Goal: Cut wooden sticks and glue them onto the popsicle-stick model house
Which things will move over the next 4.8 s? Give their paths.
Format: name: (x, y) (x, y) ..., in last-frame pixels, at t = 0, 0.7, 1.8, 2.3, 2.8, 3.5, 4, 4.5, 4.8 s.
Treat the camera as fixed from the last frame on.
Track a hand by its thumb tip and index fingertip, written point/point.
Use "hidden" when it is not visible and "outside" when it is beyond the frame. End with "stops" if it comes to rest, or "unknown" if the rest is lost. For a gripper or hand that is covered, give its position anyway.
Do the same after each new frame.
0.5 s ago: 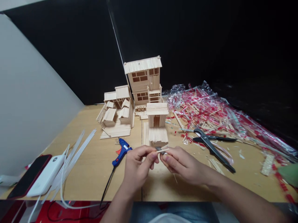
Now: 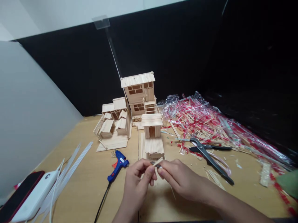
white-handled craft knife: (159, 166) (158, 168) hidden hidden hidden hidden (171, 182) (176, 180) (176, 180)
thin wooden stick: (156, 163) (155, 167) (152, 162) (157, 175) (153, 176) (154, 166) (155, 159) (155, 133) (154, 129)
left hand: (154, 165)/(155, 173) (150, 171)/(151, 181) (150, 164)/(148, 158) (156, 178)/(156, 177) (153, 177)/(153, 178) (142, 175)/(143, 177) (150, 156)/(150, 158) (154, 134)/(153, 137) (150, 131)/(148, 132)
right hand: (158, 171)/(159, 181) (157, 172)/(161, 178) (161, 168)/(160, 169) (163, 181)/(162, 181) (158, 181)/(162, 183) (160, 184)/(161, 184) (170, 174)/(169, 164) (163, 135)/(158, 134) (160, 129)/(158, 129)

